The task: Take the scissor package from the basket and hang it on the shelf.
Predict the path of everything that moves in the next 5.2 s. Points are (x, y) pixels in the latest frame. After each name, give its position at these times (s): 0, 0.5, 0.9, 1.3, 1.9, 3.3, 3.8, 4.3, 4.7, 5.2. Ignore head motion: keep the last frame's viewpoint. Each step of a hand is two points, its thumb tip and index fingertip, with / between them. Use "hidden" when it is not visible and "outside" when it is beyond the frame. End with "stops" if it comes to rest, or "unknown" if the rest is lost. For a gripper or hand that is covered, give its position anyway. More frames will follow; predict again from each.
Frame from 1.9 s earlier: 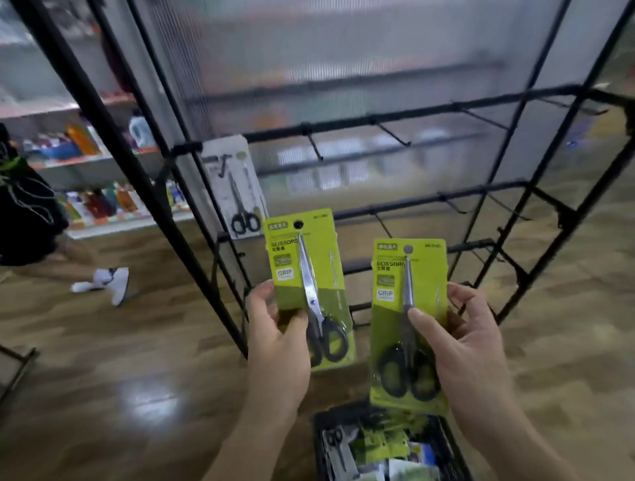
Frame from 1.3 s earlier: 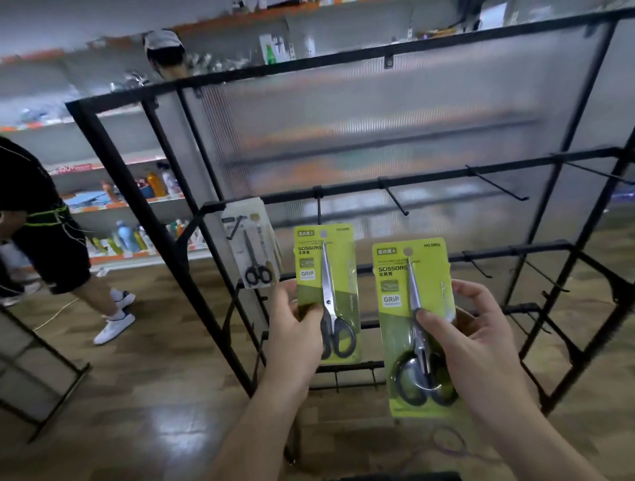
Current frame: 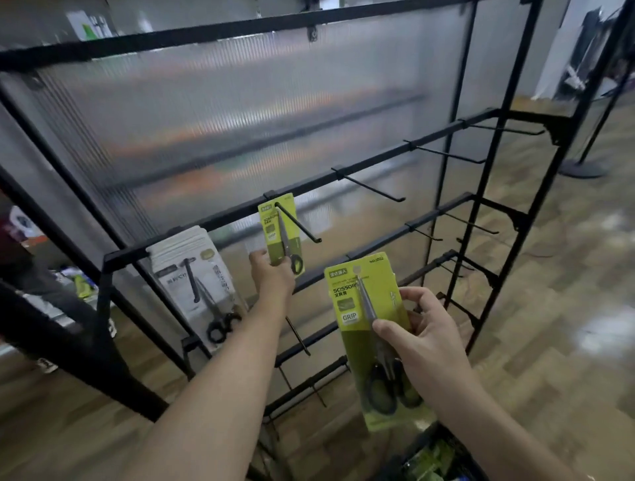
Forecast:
green scissors package: (282, 236) (269, 237) (269, 237) hidden hidden hidden hidden hidden hidden hidden
green scissors package: (375, 339) (325, 291) (296, 239) (290, 225) stops
green scissors package: hidden hidden hidden hidden outside outside outside outside (444, 480) (438, 469)
left hand: (289, 259)/(275, 254) (305, 337)/(299, 315) (312, 323)/(301, 304) (383, 345)/(368, 324) (528, 416)/(488, 369) outside outside outside outside outside
right hand: (373, 318)/(385, 298) (328, 263)/(331, 264) (291, 227)/(305, 240) (398, 337)/(391, 311) (593, 417)/(562, 360) outside outside outside (446, 480)/(446, 478) (441, 471)/(412, 459)

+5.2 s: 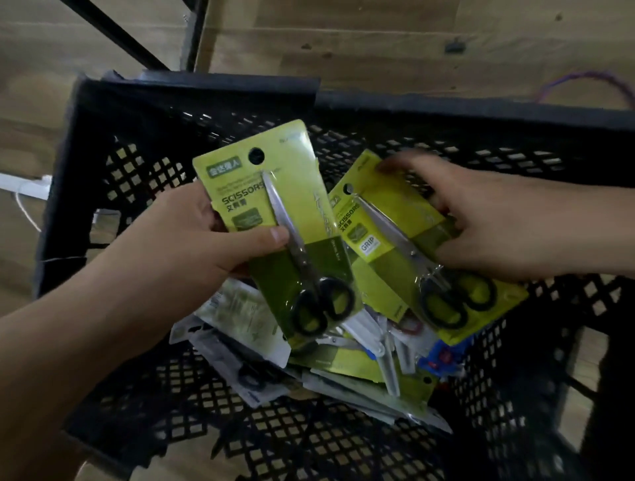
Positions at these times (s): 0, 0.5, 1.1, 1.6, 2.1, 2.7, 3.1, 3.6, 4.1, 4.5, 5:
green scissors package: (280, 233) (222, 257) hidden hidden hidden hidden hidden hidden hidden hidden hidden
green scissors package: (417, 250) (443, 255) hidden hidden hidden hidden hidden hidden hidden hidden hidden
left hand: (285, 236)/(299, 212) (245, 259)/(245, 219) unknown
right hand: (421, 262)/(368, 165) (430, 210)/(409, 204) unknown

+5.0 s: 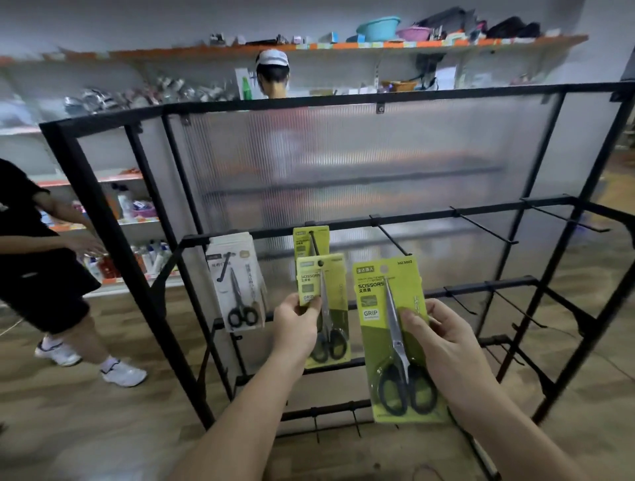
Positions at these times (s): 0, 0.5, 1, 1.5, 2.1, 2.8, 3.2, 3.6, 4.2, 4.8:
green scissors package: (323, 309) (318, 297) (310, 254) (309, 237) hidden hidden hidden hidden hidden hidden
green scissors package: (397, 339) (383, 343) (343, 316) (323, 290) (315, 260) stops
left hand: (316, 293)/(320, 293) (311, 285)/(314, 289) (312, 257)/(309, 264) (289, 314)/(284, 298) (309, 306)/(309, 281) (441, 404)/(424, 362) (381, 478)/(367, 417) outside/(384, 480) outside outside
right hand: (406, 309)/(394, 314) (391, 318)/(383, 323) (348, 293)/(343, 299) (328, 277)/(326, 285) (342, 278)/(353, 258) (498, 412)/(488, 360) outside/(454, 422) outside outside outside

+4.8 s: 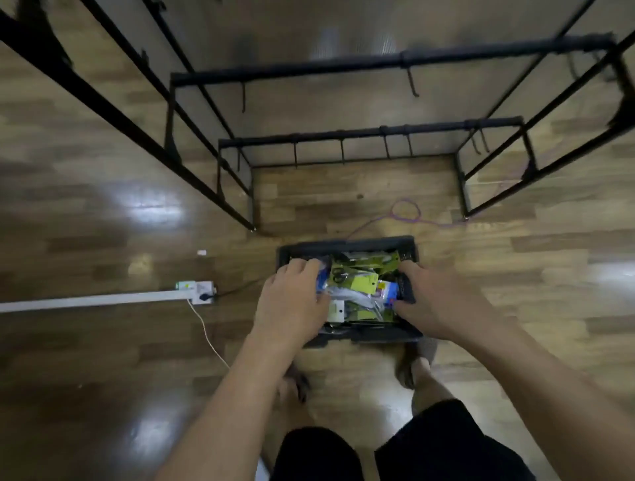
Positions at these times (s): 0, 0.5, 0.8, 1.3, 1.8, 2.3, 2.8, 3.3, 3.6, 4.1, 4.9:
green scissors package with loose card: (355, 281) (355, 281) (355, 281) (341, 294) (332, 278) (312, 192) hidden hidden hidden hidden hidden
green scissors package: hidden (389, 262) (389, 262) (389, 262) (376, 274) (422, 243) outside outside outside outside outside
left hand: (324, 291)/(319, 261) (342, 288)/(337, 276) (345, 272)/(333, 260) (333, 301)/(327, 300) (331, 283)/(329, 281) (296, 176)/(311, 188) unknown
right hand: (394, 302)/(399, 273) (367, 285)/(372, 285) (371, 281)/(378, 284) (360, 258)/(358, 268) (378, 270)/(377, 268) (444, 232)/(438, 215) unknown

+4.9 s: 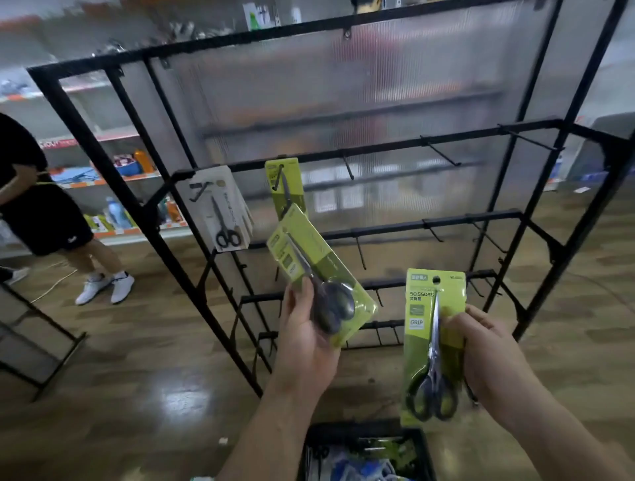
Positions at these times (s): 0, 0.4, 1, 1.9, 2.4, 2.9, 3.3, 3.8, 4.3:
green scissors package with loose card: (320, 276) (282, 269) (269, 261) (257, 226) (263, 235) (270, 232) (263, 245) (224, 224) (207, 196)
green scissors package: (434, 347) (385, 325) (344, 280) (315, 260) (325, 269) (341, 307) (329, 332) (315, 340) (313, 337)
scissors in clear plastic blister: hidden hidden hidden hidden hidden hidden (286, 264) (273, 280) (267, 269)
left hand: (318, 286)/(328, 272) (275, 266)/(282, 267) (250, 243)/(265, 242) (242, 221)/(242, 219) (246, 227)/(249, 222) (253, 225)/(252, 220) (262, 258)/(255, 244) (210, 225)/(212, 217) (192, 196)/(192, 186)
right hand: (442, 328)/(423, 314) (382, 300)/(370, 295) (342, 252)/(337, 253) (302, 227)/(298, 228) (312, 238)/(310, 239) (318, 246)/(302, 269) (301, 271)/(292, 280) (285, 294)/(282, 290) (284, 291)/(283, 291)

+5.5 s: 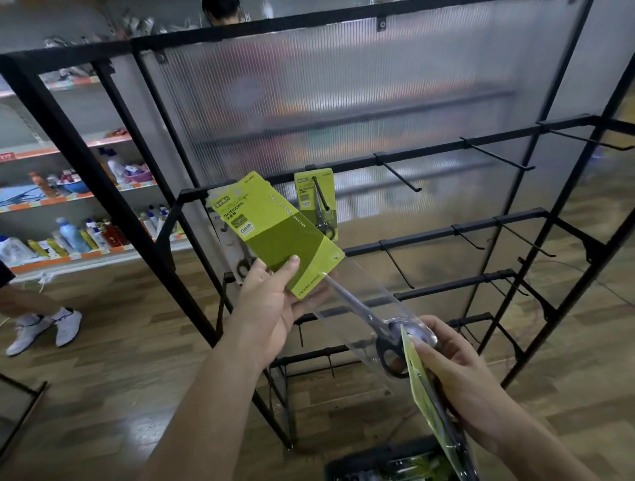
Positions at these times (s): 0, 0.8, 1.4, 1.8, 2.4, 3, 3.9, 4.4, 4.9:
green scissors package with loose card: (277, 234) (263, 242) (269, 244) (271, 237) (270, 243) (258, 238) (265, 245) (271, 251) (277, 252)
green scissors package: (437, 407) (425, 419) (434, 418) (436, 409) (433, 408) (435, 401) (433, 404) (445, 408) (457, 412)
scissors in clear plastic blister: (375, 323) (366, 333) (371, 330) (373, 324) (370, 323) (367, 324) (368, 327) (374, 332) (380, 337)
left hand: (300, 261)/(298, 247) (282, 267)/(286, 255) (286, 267)/(289, 259) (293, 266)/(294, 258) (293, 272)/(294, 263) (280, 263)/(282, 259) (284, 269)/(282, 268) (288, 274)/(290, 272) (296, 278)/(295, 280)
right hand: (407, 341)/(396, 338) (399, 356)/(389, 350) (402, 352)/(391, 346) (402, 342)/(394, 339) (397, 339)/(388, 337) (399, 343)/(392, 342) (394, 346)/(387, 338) unknown

